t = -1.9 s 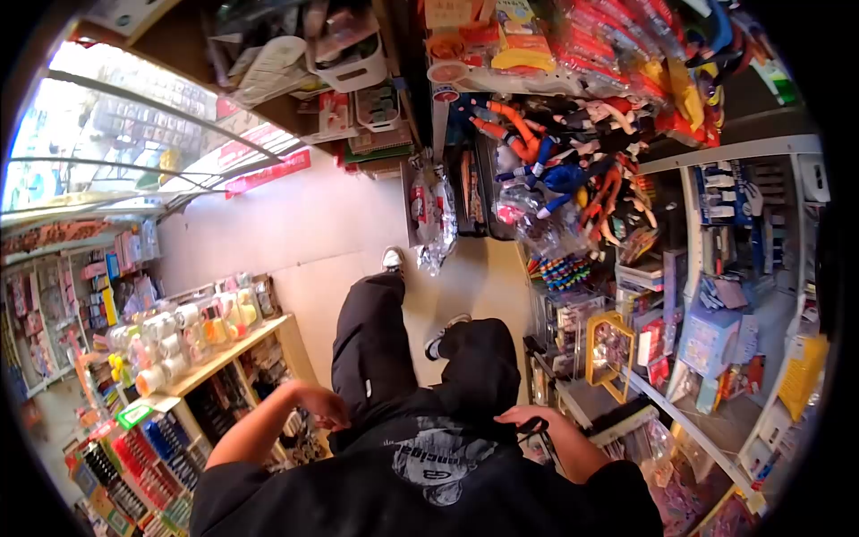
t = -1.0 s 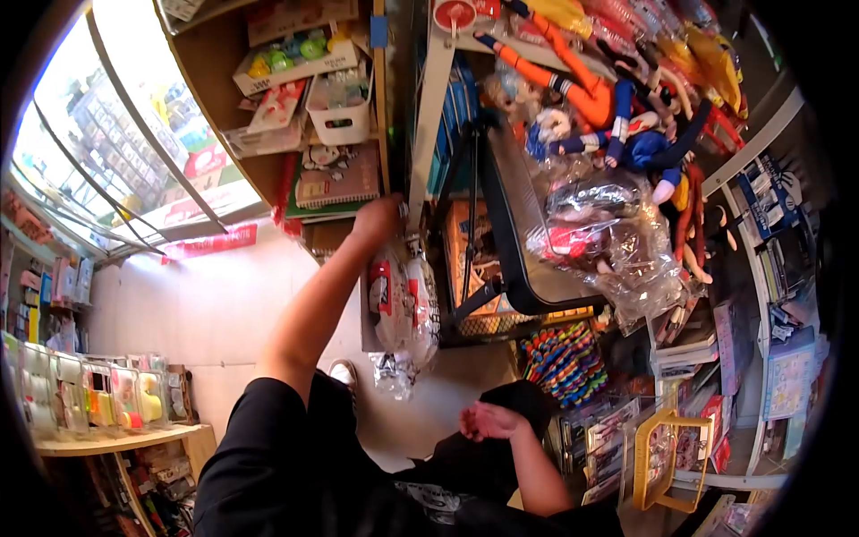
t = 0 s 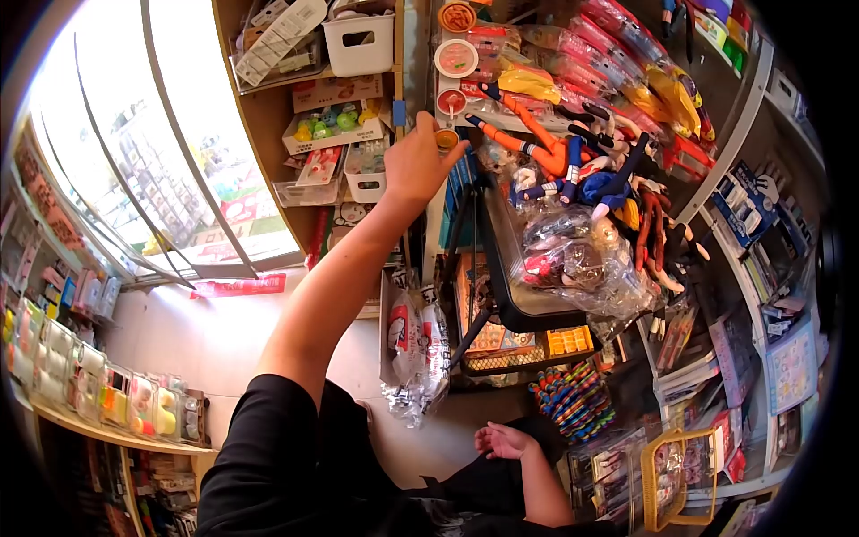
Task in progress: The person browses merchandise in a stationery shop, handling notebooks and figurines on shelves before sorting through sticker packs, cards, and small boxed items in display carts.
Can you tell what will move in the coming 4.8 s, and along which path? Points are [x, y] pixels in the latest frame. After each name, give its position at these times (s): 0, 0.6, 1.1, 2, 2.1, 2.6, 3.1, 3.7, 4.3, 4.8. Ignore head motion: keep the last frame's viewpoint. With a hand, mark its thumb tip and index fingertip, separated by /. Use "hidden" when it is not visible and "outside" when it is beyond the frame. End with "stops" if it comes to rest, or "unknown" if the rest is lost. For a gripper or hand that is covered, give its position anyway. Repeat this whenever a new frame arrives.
display card of colorful small items: [385, 330] [385, 330] [385, 330] [376, 356] stops
left hand: [465, 145]/[433, 130] [401, 223]/[378, 232] [358, 291]/[358, 301] [354, 298]/[347, 313] [354, 297]/[347, 313] [349, 298]/[344, 313] [348, 302]/[346, 313] [356, 297]/[352, 307] stops
right hand: [490, 423]/[478, 437] [442, 434]/[437, 451] [264, 217]/[270, 214] [364, 167]/[363, 159] [361, 164]/[359, 158] [351, 172]/[359, 167] [355, 170]/[362, 165] [349, 170]/[361, 163] [368, 171]/[369, 163] [363, 161]/[366, 156]

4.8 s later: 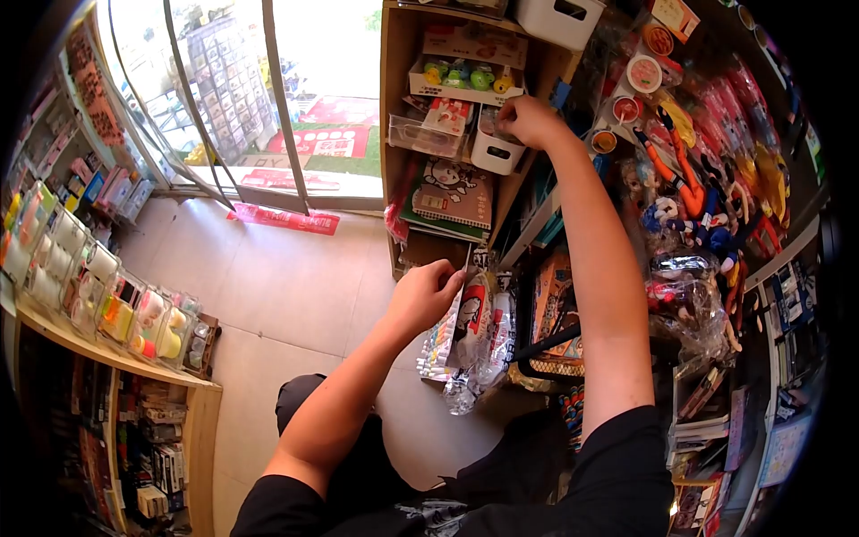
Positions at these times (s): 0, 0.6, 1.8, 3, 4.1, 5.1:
right hand: [499, 127]/[500, 123] [478, 72]/[479, 48] [468, 70]/[478, 56] [460, 75]/[467, 66] [434, 70]/[436, 70] [503, 68]/[497, 57]

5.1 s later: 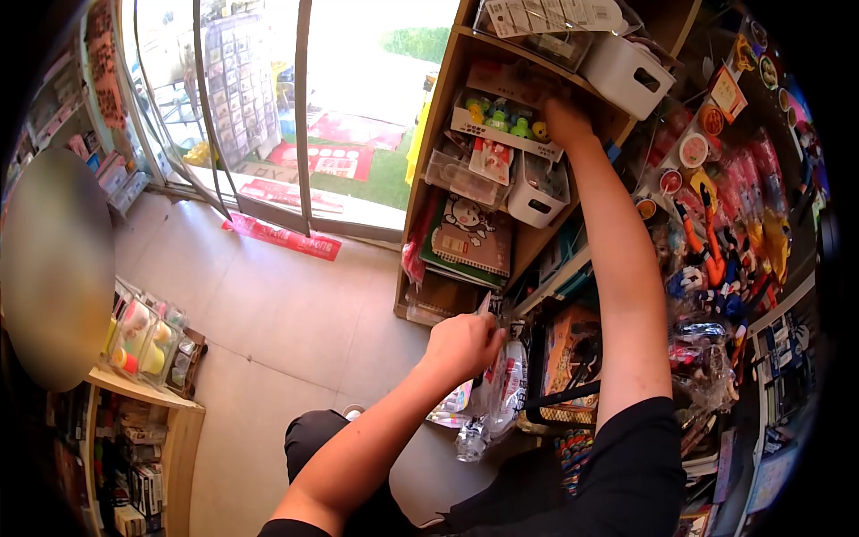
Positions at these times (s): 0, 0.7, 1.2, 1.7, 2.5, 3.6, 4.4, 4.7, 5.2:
left hand: [501, 333]/[486, 335] [504, 331]/[488, 333] [495, 326]/[479, 329] [496, 327]/[480, 330] [492, 323]/[477, 325] [496, 333]/[478, 337] [496, 332]/[475, 338] [490, 330]/[470, 334] [487, 328]/[467, 332]
right hand: [549, 117]/[544, 103] [540, 103]/[533, 84] [551, 105]/[551, 88] [507, 105]/[510, 93] [507, 91]/[521, 76] [496, 104]/[499, 92] [530, 93]/[530, 82] stops

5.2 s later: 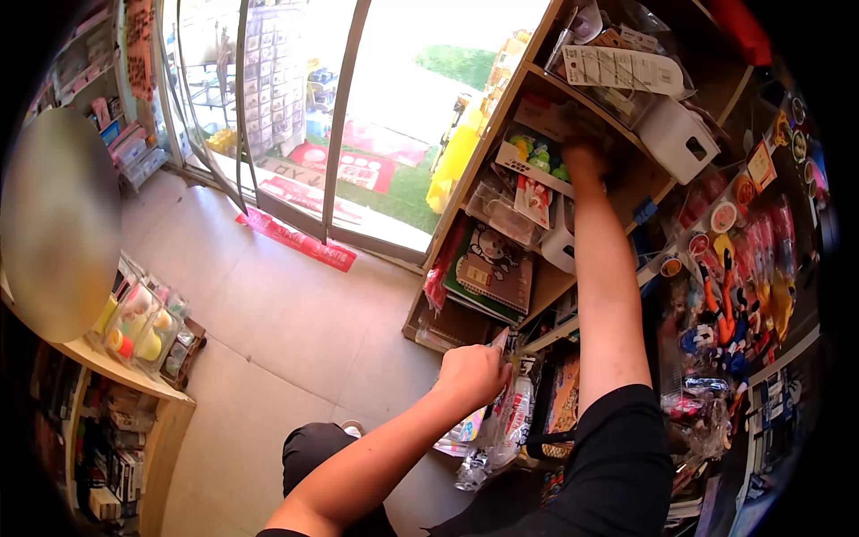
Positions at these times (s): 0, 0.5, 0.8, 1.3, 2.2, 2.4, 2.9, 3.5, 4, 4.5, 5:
display card of colorful small items: [466, 428] [466, 430] [466, 429] [466, 430] [465, 429] [467, 428] [466, 431] [469, 428] [493, 360] [492, 362] [470, 397]
left hand: [510, 366]/[489, 367] [509, 370]/[491, 366] [510, 367]/[489, 366] [515, 368]/[494, 368] [505, 367]/[486, 364] [507, 369]/[488, 366] [509, 375]/[490, 371] [510, 384]/[490, 386] [517, 395]/[497, 396] [522, 399]/[503, 399] [480, 362]/[463, 366]
right hand: [569, 136]/[575, 127] [567, 142]/[576, 126] [569, 137]/[576, 124] [559, 150]/[568, 133] [576, 148]/[591, 141] [574, 145]/[586, 130] [575, 147]/[585, 125] [534, 153]/[545, 168] [531, 213]/[538, 201] [532, 214]/[540, 211] [499, 474]/[501, 472]

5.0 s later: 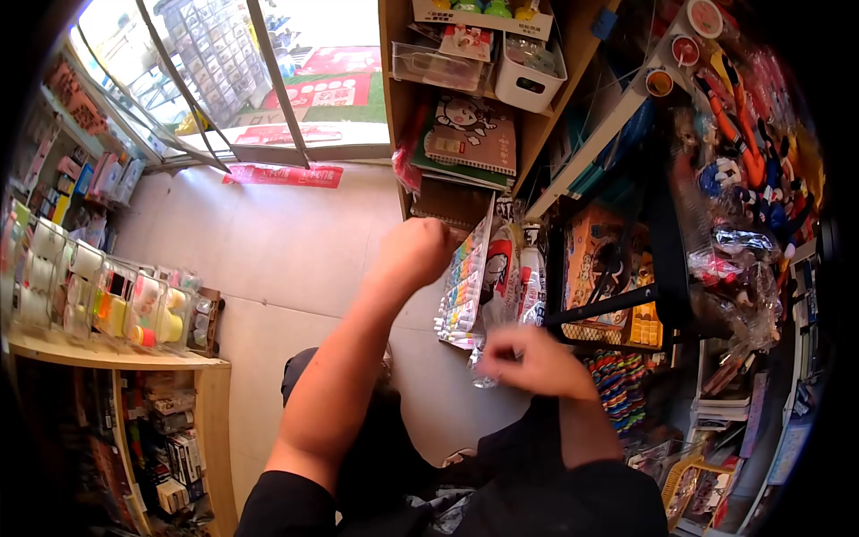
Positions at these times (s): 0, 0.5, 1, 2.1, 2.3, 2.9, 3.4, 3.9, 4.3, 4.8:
display card of colorful small items: [464, 279] [478, 267] stops
stack of spiral notebooks: [468, 137] [475, 143] [476, 140] [477, 136] [480, 136] [482, 137] [482, 135] [487, 147] stops
left hand: [452, 234]/[437, 243] [453, 186]/[440, 137] [463, 178]/[452, 132] [460, 170]/[458, 138] [462, 171]/[460, 139] [458, 165]/[458, 138] [456, 166]/[435, 137] [491, 254]/[485, 246] [473, 269]/[468, 262] [495, 285]/[493, 282]
right hand: [485, 368]/[491, 365] [587, 434]/[568, 447] [597, 420]/[578, 433] [602, 433]/[583, 445] [602, 433]/[583, 444] [601, 429]/[581, 442] [599, 422]/[579, 435] [584, 390]/[567, 399] [510, 393]/[503, 406] [515, 383]/[511, 386]

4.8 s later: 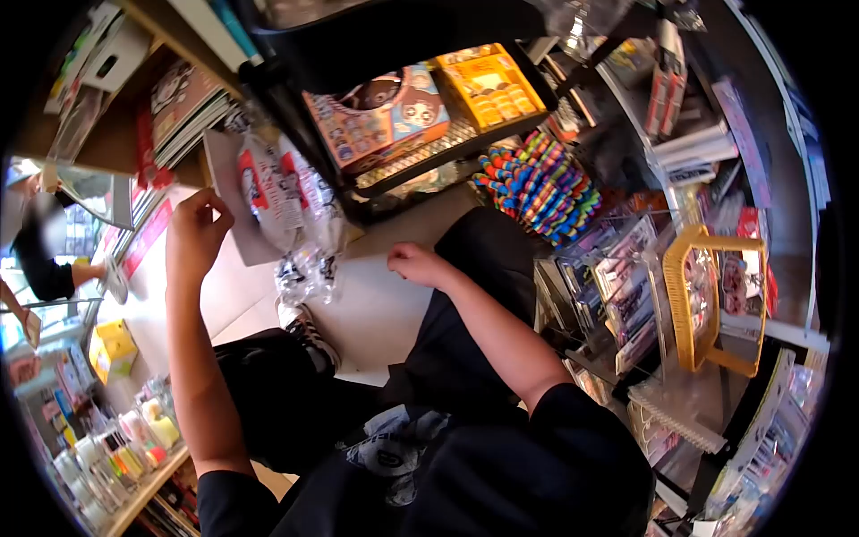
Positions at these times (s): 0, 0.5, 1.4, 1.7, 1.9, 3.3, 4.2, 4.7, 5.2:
bunch of rainbow plastic hand clappers: [540, 188] [540, 188] [540, 188] [540, 188] [540, 188] [558, 188] stops
left hand: [225, 218]/[220, 219] [271, 213]/[268, 217] [267, 206]/[274, 214] [265, 209]/[272, 218] [268, 209]/[275, 220] [274, 232]/[281, 243] [275, 235]/[284, 245] [280, 238]/[288, 248] [423, 259]/[422, 264]
right hand: [386, 264]/[389, 268] [403, 267]/[401, 273] [422, 253]/[413, 256] [426, 244]/[422, 246] [448, 217]/[454, 207] [482, 179]/[492, 157] [492, 168]/[499, 160] [496, 169]/[500, 157] [485, 167]/[491, 154]

